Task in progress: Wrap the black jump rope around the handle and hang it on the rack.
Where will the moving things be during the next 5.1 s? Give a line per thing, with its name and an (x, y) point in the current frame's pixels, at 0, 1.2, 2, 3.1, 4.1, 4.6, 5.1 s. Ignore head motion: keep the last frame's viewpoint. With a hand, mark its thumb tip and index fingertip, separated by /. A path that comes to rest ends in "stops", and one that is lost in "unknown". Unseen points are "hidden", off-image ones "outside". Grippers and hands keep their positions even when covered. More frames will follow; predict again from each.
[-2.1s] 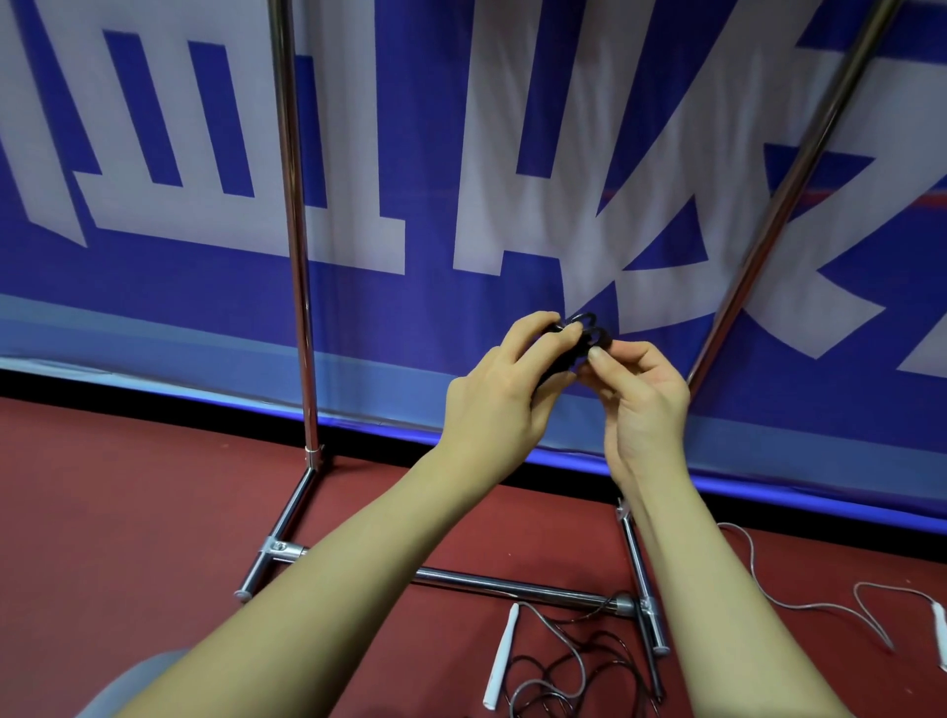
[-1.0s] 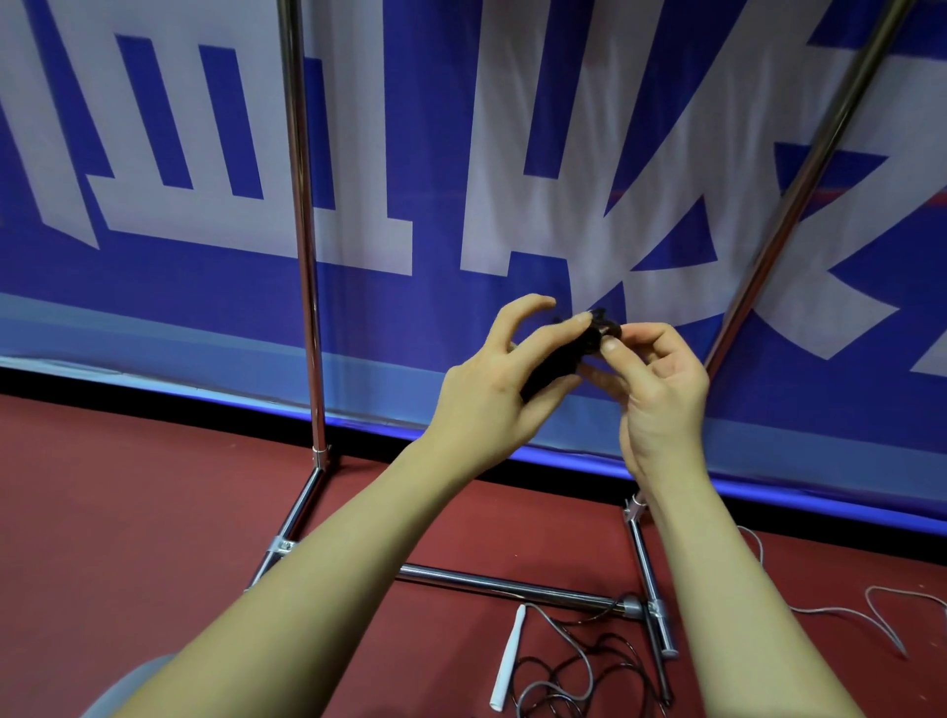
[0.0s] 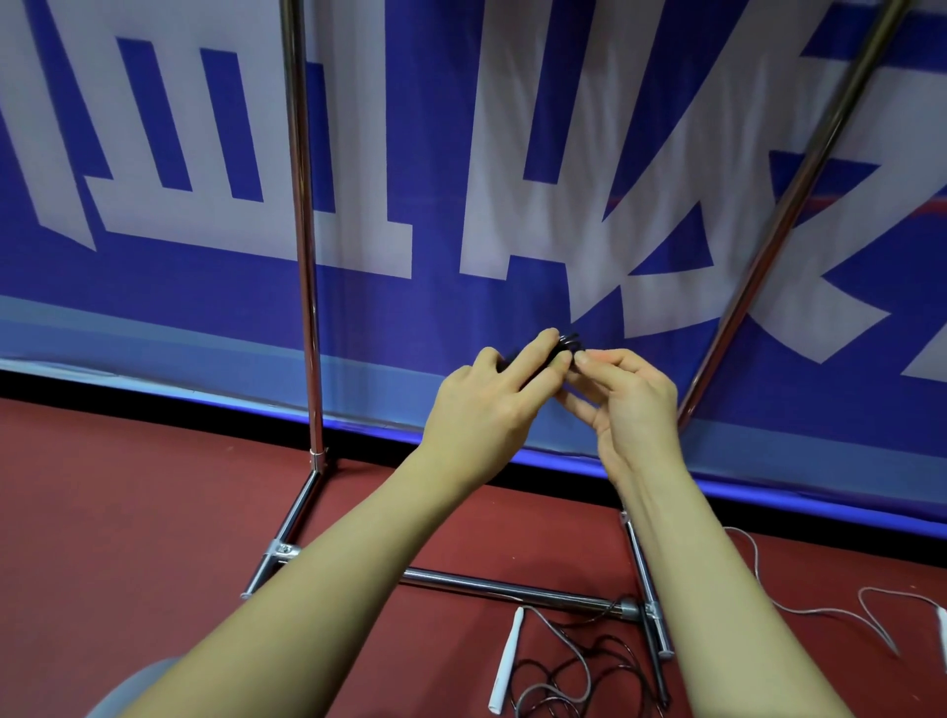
coiled black jump rope: (543, 357) (531, 389) (532, 368) (532, 367) (527, 384) stops
left hand: (510, 379)/(555, 346) (551, 400)/(553, 360) (546, 379)/(545, 337) (539, 380)/(550, 330) (541, 394)/(551, 347) (534, 392)/(532, 343) (538, 403)/(535, 352)
right hand: (572, 358)/(580, 361) (577, 392)/(575, 373) (564, 368)/(575, 354) (562, 352)/(563, 360) (563, 375)/(559, 363) (557, 373)/(553, 378) (578, 365)/(581, 370)

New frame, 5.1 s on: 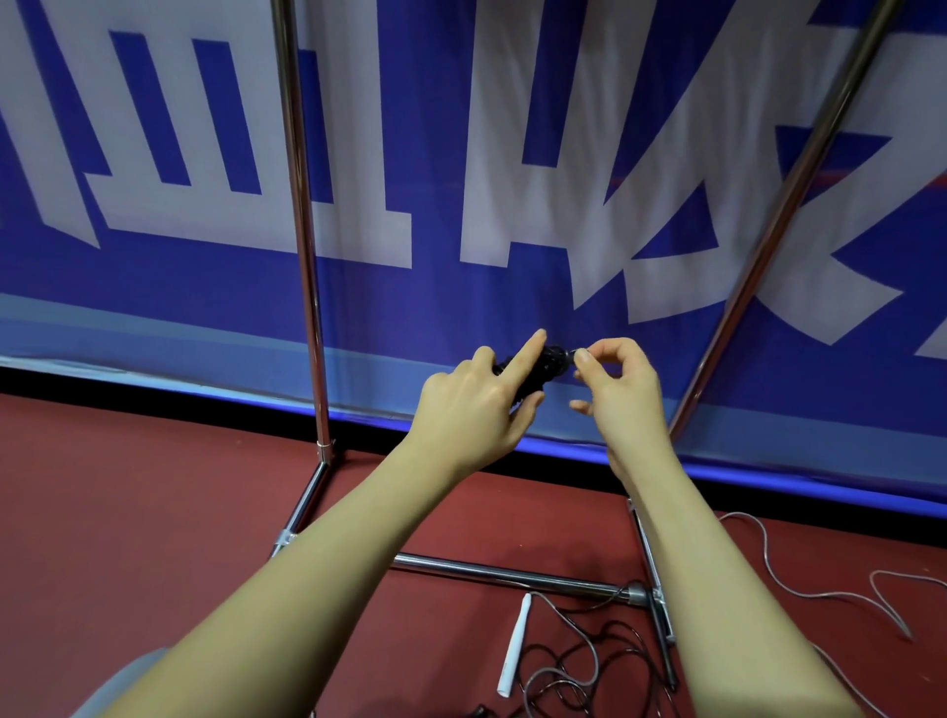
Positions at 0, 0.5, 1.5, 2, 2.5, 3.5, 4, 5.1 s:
coiled black jump rope: (533, 372) (529, 370) (530, 357) (548, 269) (603, 58) outside outside outside
left hand: (539, 390)/(535, 338) (538, 393)/(524, 334) (540, 382)/(516, 309) (557, 279)/(505, 169) outside outside outside (509, 527)/(505, 521)
right hand: (579, 351)/(582, 356) (563, 359)/(557, 363) (605, 310)/(602, 303) (635, 145)/(626, 116) outside outside outside (558, 542)/(559, 540)

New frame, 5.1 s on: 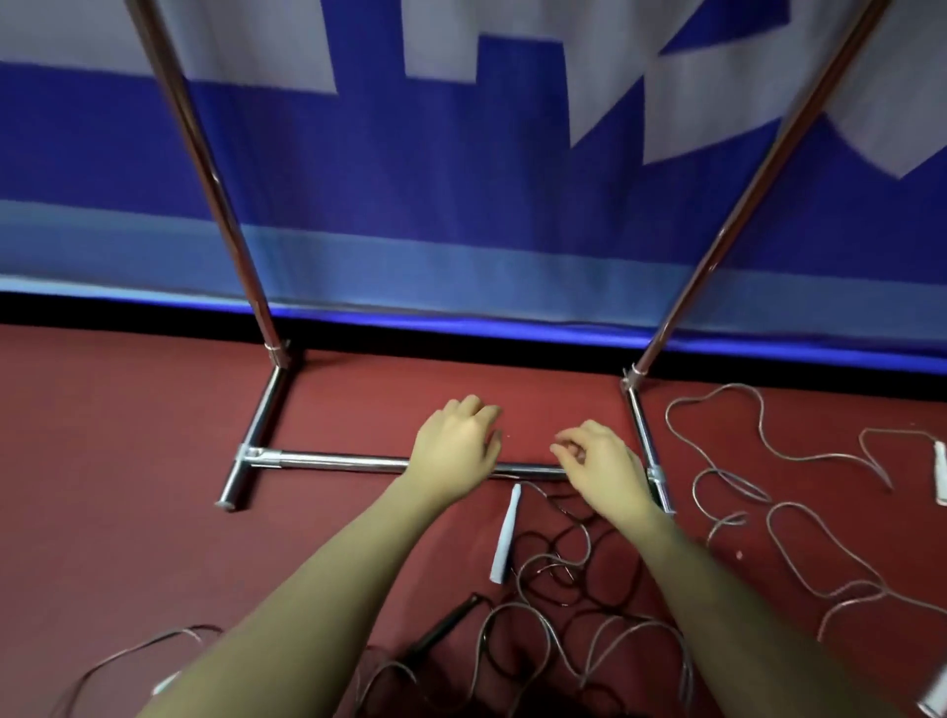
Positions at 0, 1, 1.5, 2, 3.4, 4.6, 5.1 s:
loose black jump rope: (555, 607) (574, 473) (522, 415) (512, 387) (529, 412) (456, 367) (522, 413)
gray jump rope with white handles: (506, 534) (506, 534) (506, 534) (506, 534) (496, 586) (558, 555) (558, 555)
left hand: (495, 431)/(490, 423) (558, 376)/(567, 385) (482, 133)/(502, 152) (526, 259)/(547, 291) (541, 271)/(553, 279) (475, 162)/(494, 170) (538, 280)/(568, 303)
right hand: (552, 441)/(553, 437) (580, 382)/(561, 393) (530, 279)/(501, 289) (600, 192)/(579, 183) (659, 158)/(627, 156) (576, 232)/(521, 276) (646, 161)/(633, 161)

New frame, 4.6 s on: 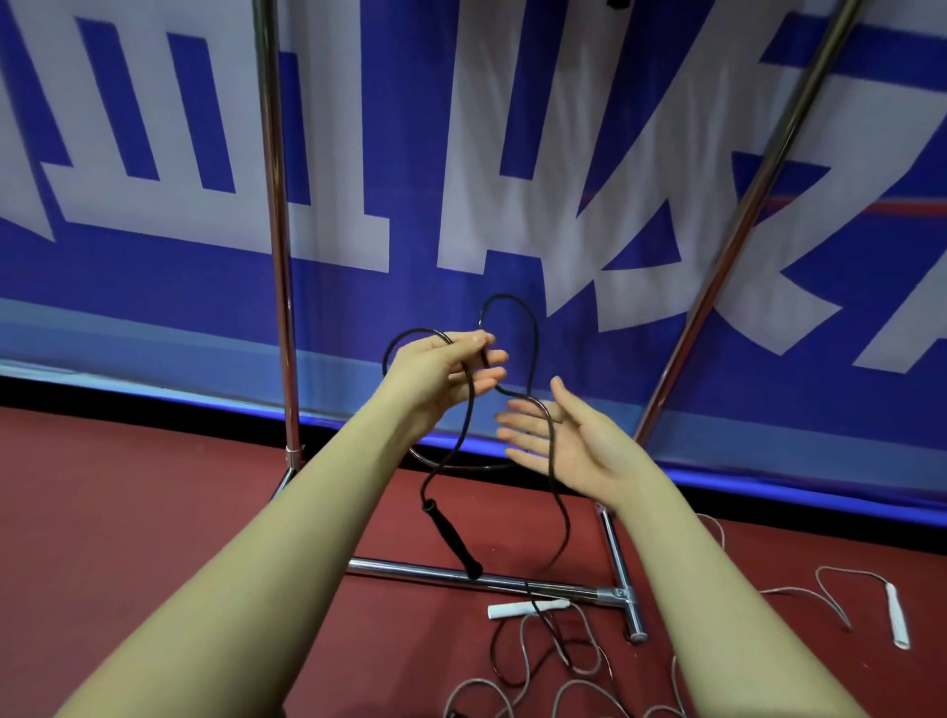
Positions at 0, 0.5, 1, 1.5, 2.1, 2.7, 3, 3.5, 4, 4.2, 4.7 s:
loose black jump rope: (473, 444) (504, 471) (522, 474) (483, 466) (514, 467) (497, 466) (518, 485) (472, 444) (506, 478) (526, 485) (486, 482)
left hand: (483, 338)/(494, 344) (518, 408)/(537, 424) (536, 397)/(541, 396) (483, 364)/(504, 378) (518, 378)/(529, 391) (495, 393)/(512, 415) (535, 436)/(542, 441) (467, 343)/(474, 346) (507, 419)/(526, 424) (525, 423)/(531, 425) (505, 375)/(506, 378)
right hand: (542, 380)/(508, 405) (578, 347)/(570, 347) (589, 362)/(556, 367) (531, 405)/(521, 401) (580, 372)/(568, 373) (562, 358)/(548, 350) (596, 352)/(587, 342) (511, 428)/(497, 426) (573, 362)/(573, 359) (590, 360)/(591, 360) (523, 452)/(505, 452)

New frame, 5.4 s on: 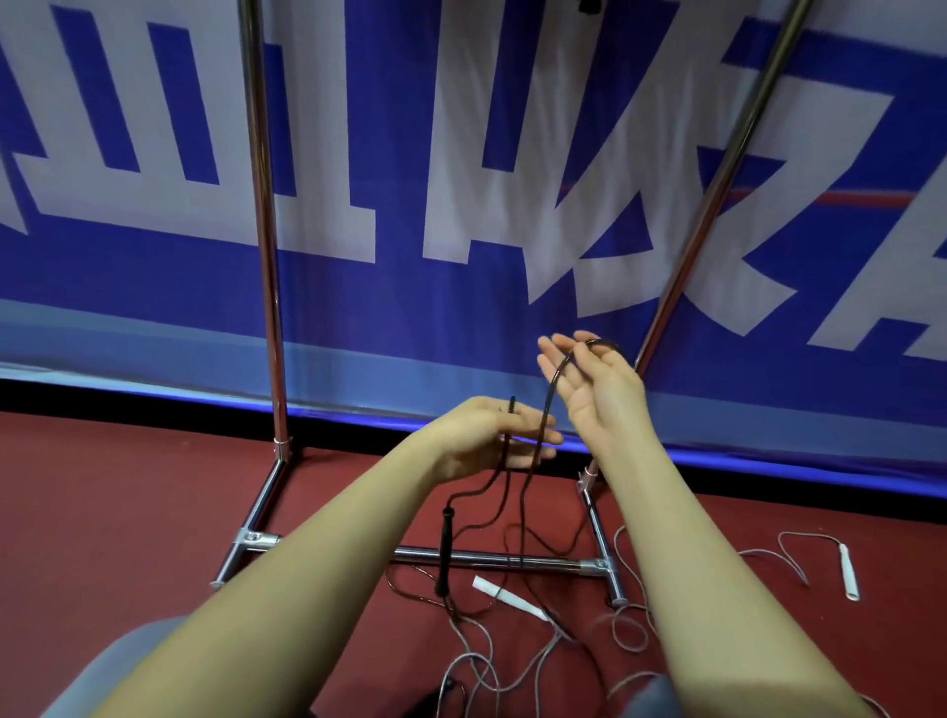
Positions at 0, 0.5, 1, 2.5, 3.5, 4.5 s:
loose black jump rope: (515, 481) (483, 462) (464, 458) (476, 471) (460, 468) (471, 469)
left hand: (538, 426)/(552, 432) (500, 356)/(498, 343) (456, 333)/(481, 348) (497, 396)/(512, 395) (451, 332)/(464, 341) (498, 348)/(496, 343)
right hand: (572, 350)/(569, 341) (537, 369)/(512, 375) (517, 375)/(506, 367) (571, 329)/(559, 324) (522, 372)/(511, 373) (551, 360)/(535, 366)

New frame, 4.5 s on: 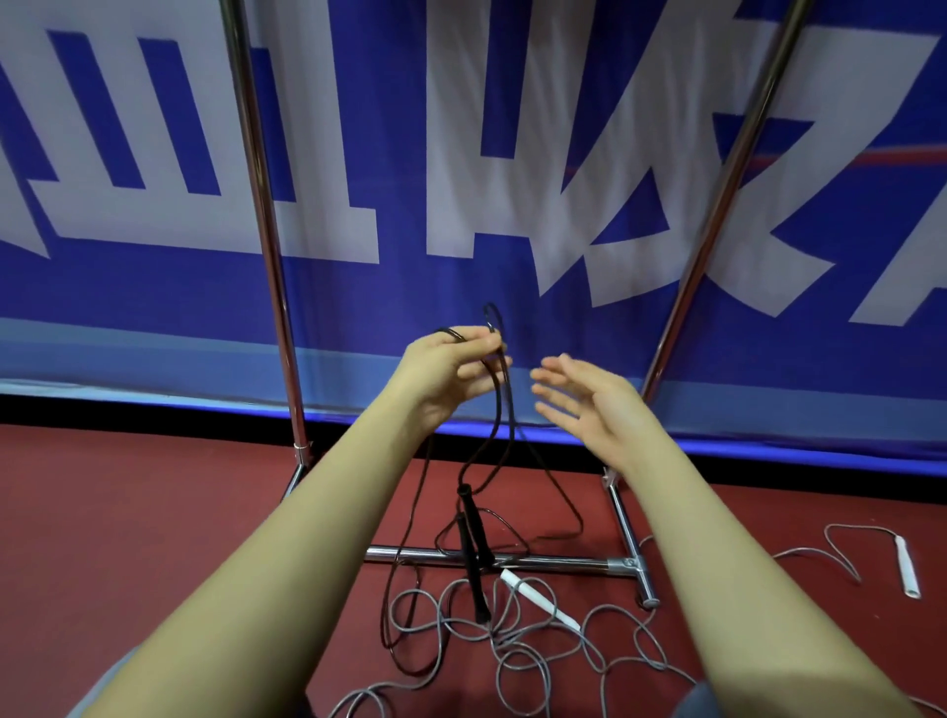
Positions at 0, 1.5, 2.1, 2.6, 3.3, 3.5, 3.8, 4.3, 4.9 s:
loose black jump rope: (478, 474) (504, 434) (482, 414) (493, 408) (503, 387) (486, 385) (479, 445) (476, 418) (490, 393)
left hand: (501, 345)/(499, 340) (506, 337)/(515, 349) (462, 328)/(472, 349) (455, 306)/(472, 327) (494, 330)/(502, 323) (482, 320)/(497, 325) (527, 400)/(538, 410) (509, 391)/(519, 395) (499, 312)/(490, 348)
right hand: (559, 355)/(543, 362) (561, 339)/(538, 347) (509, 391)/(494, 392) (503, 391)/(488, 394) (504, 378)/(495, 378) (520, 358)/(510, 386) (548, 338)/(510, 354) (531, 352)/(523, 379) (529, 353)/(515, 365)

